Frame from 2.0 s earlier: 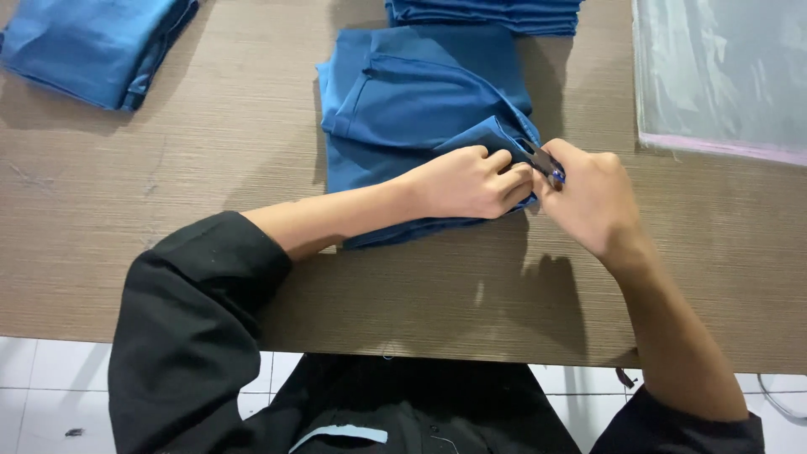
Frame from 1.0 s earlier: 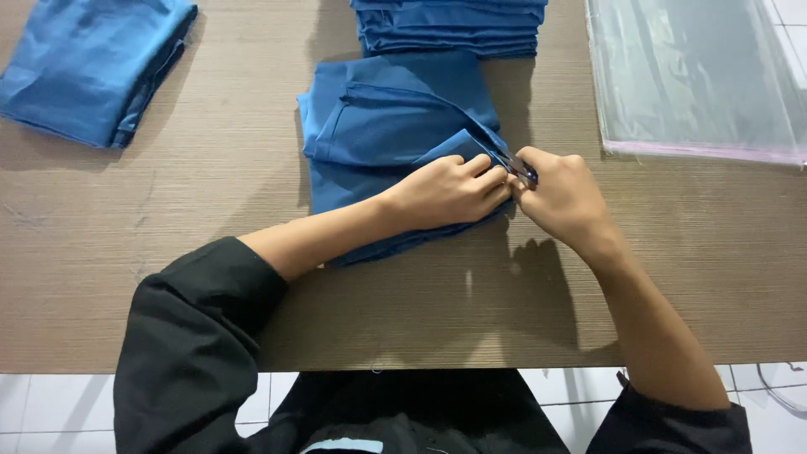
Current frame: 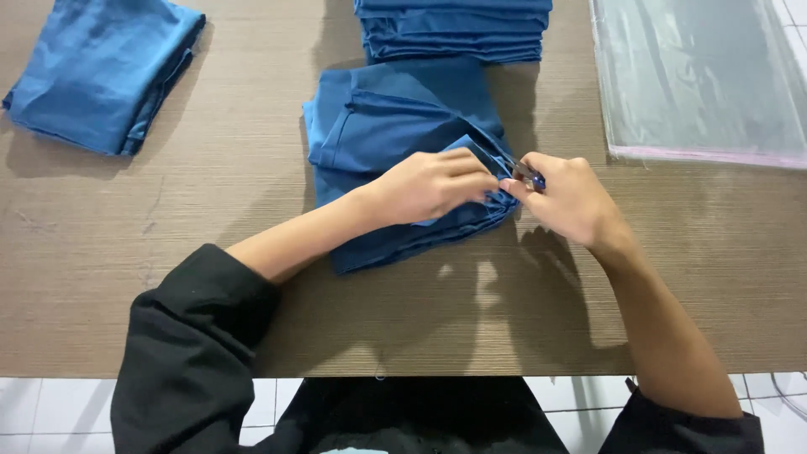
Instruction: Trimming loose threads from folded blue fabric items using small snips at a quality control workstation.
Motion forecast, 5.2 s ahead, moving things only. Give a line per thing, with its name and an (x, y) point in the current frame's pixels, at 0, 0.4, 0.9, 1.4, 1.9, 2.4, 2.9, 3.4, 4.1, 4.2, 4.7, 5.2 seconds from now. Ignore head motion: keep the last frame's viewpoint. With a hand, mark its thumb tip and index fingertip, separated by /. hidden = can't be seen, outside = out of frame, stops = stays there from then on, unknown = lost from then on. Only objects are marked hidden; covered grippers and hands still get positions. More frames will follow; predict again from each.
blue-handled thread snips: (527, 174) (528, 173) (529, 175) (511, 202) (499, 196) (496, 191) (491, 191) (489, 193) (492, 189) (492, 188) (550, 156) (523, 177)
left hand: (485, 188)/(490, 190) (496, 202)/(497, 197) (482, 180)/(484, 183) (482, 174)/(483, 172) (483, 173)/(482, 171) (483, 170)/(480, 170) (481, 167)/(478, 169) (481, 165)/(476, 168) (482, 157)/(479, 161) (482, 157)/(479, 161) (465, 243)/(461, 241) (410, 262)/(415, 247)
right hand: (512, 181)/(517, 183) (515, 183)/(521, 184) (516, 186)/(523, 183) (516, 215)/(532, 207) (505, 206)/(516, 200) (503, 202)/(514, 196) (496, 201)/(508, 196) (497, 199)/(503, 195) (502, 198)/(507, 193) (502, 200)/(507, 194) (542, 168)/(552, 167) (504, 201)/(532, 171)

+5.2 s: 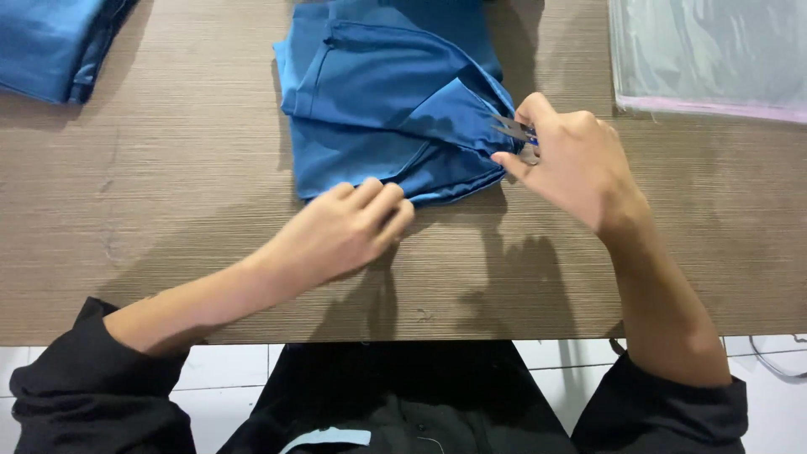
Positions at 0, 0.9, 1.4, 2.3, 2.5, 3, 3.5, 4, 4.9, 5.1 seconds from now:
folded blue garment: (393, 101) (394, 102) (395, 112) (398, 107) (397, 108) (395, 106) (392, 102) (392, 117) (379, 109) (380, 114)
blue-handled thread snips: (520, 131) (515, 153) (538, 125) (517, 148) (516, 151) (523, 149) (531, 135) (514, 149) (483, 121) (467, 105)
left hand: (394, 225)/(399, 209) (467, 172)/(460, 170) (497, 156)/(491, 141) (491, 142)/(487, 131) (491, 143)/(487, 131) (490, 143)/(485, 132) (487, 146)/(484, 130) (328, 236)/(333, 182) (303, 188)/(299, 192) (307, 219)/(297, 206)
right hand: (497, 158)/(529, 124) (510, 166)/(530, 163) (496, 149)/(502, 145) (518, 157)/(547, 177) (511, 161)/(545, 178) (510, 153)/(535, 168) (519, 140)/(548, 152) (506, 170)/(521, 153) (466, 130)/(485, 122) (461, 117)/(469, 100)

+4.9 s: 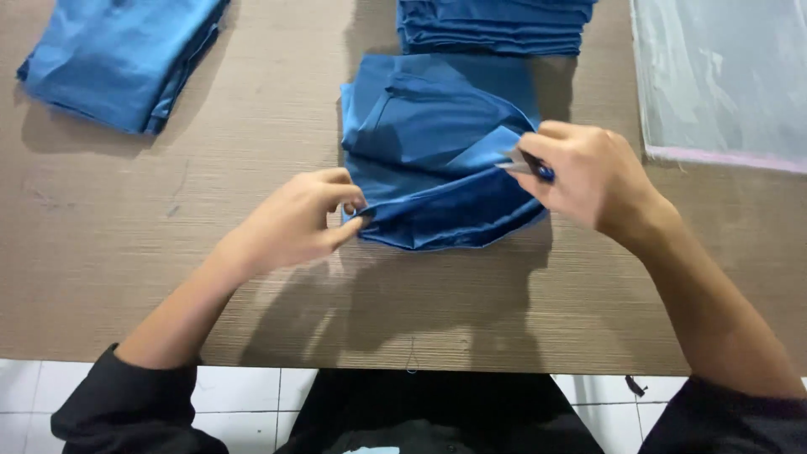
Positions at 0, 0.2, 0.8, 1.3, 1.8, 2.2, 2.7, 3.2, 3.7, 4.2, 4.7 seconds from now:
blue-handled thread snips: (531, 165) (515, 150) (496, 144) (501, 216) (495, 208) (495, 163) (491, 153) (466, 225) (455, 197) (440, 176) (426, 180)
left hand: (365, 218)/(359, 221) (361, 247)/(353, 234) (410, 266)/(392, 220) (379, 242)/(378, 236) (384, 185)/(372, 195) (400, 215)/(401, 199) (393, 208)/(387, 170) (359, 198)/(379, 159) (363, 190)/(373, 180) (383, 186)/(369, 184) (372, 176)/(378, 180)
right hand: (514, 173)/(532, 166) (508, 160)/(518, 146) (504, 145)/(509, 134) (500, 245)/(500, 214) (485, 227)/(489, 209) (502, 149)/(499, 151) (497, 127)/(513, 141) (466, 182)/(468, 190) (483, 163)/(457, 163) (452, 177)/(444, 158) (420, 197)/(437, 169)

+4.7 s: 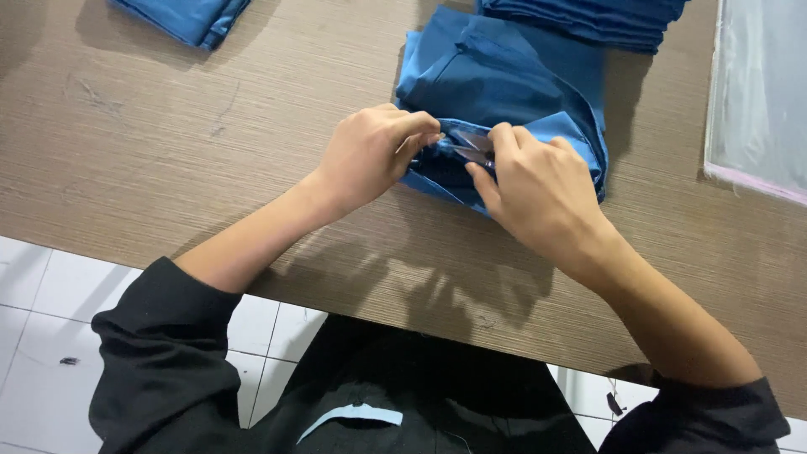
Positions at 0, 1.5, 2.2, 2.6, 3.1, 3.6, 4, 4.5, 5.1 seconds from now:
blue-handled thread snips: (479, 151) (454, 150) (540, 167) (516, 201) (512, 188) (537, 92) (528, 117) (536, 112) (604, 88)
left hand: (427, 136)/(433, 141) (422, 137)/(428, 140) outside (456, 180)/(473, 176) (456, 166)/(438, 165) (451, 101)/(456, 109) (415, 168)/(456, 122) (440, 168)/(448, 145) (440, 121)/(442, 57)
right hand: (471, 167)/(492, 143) (456, 159)/(468, 161) (512, 190)/(540, 167) (534, 196)/(523, 178) (525, 179)/(524, 161) (536, 107)/(555, 114) (539, 125)/(545, 129) (547, 120)/(553, 127) (565, 86)/(565, 85)

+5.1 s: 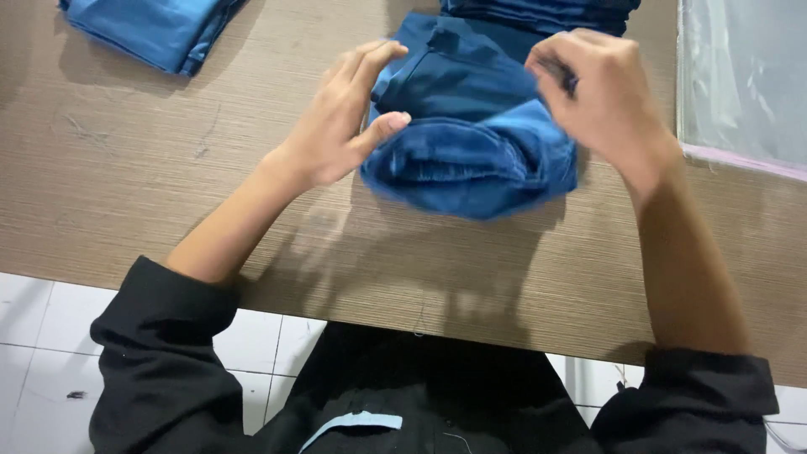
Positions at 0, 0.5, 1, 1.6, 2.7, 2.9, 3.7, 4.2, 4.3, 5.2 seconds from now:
folded blue garment: (469, 121) (462, 117) (464, 123) (473, 160) (475, 166) (467, 168) (473, 163) (468, 172) (473, 172) (476, 177)
blue-handled thread snips: (562, 77) (533, 219) (624, 101) (613, 106) (614, 121) stops
left hand: (405, 123)/(404, 60) (408, 127)/(414, 117) (420, 236)/(445, 189) (426, 112)/(403, 76) (448, 219)/(467, 182) (448, 267)/(480, 209) (473, 46)/(463, 30) (459, 160)/(470, 118) (443, 139)/(450, 62) (371, 310)/(401, 275)
right hand: (527, 78)/(528, 78) (507, 248)/(502, 235) (619, 129)/(631, 98) (601, 118)/(620, 85) (558, 171)/(555, 128) (495, 210)/(505, 142) (521, 80)/(533, 64) (567, 230)/(556, 168) (554, 214)/(556, 167) (618, 242)/(622, 228)

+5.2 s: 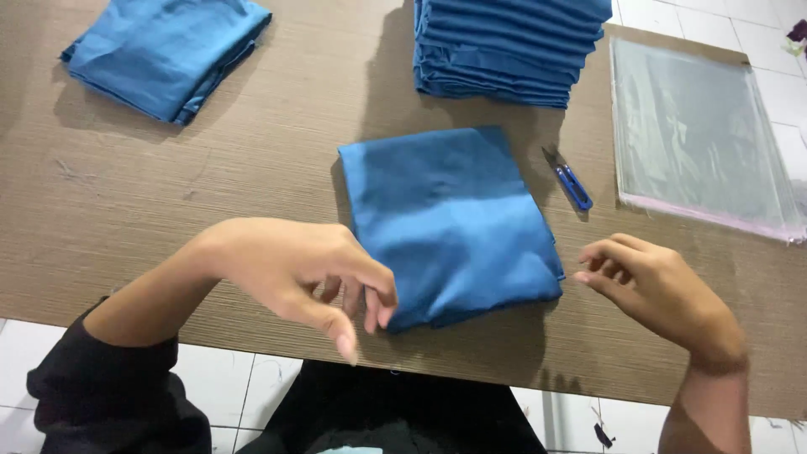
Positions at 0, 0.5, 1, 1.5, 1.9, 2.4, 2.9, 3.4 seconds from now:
folded blue garment: (449, 227) (454, 232) (452, 243) (405, 240) (409, 239) (412, 235) (461, 135) outside
left hand: (357, 345)/(384, 314) (377, 326)/(412, 260) (404, 372)/(432, 292) (483, 190)/(469, 178) (386, 133)/(370, 101) (369, 202)/(334, 181) (394, 114)/(371, 75) outside
right hand: (577, 284)/(580, 273) (555, 296)/(540, 274) (521, 224)/(527, 204) (441, 105)/(443, 86) (487, 228)/(493, 218) (488, 227)/(502, 201) (553, 147)/(583, 105) outside

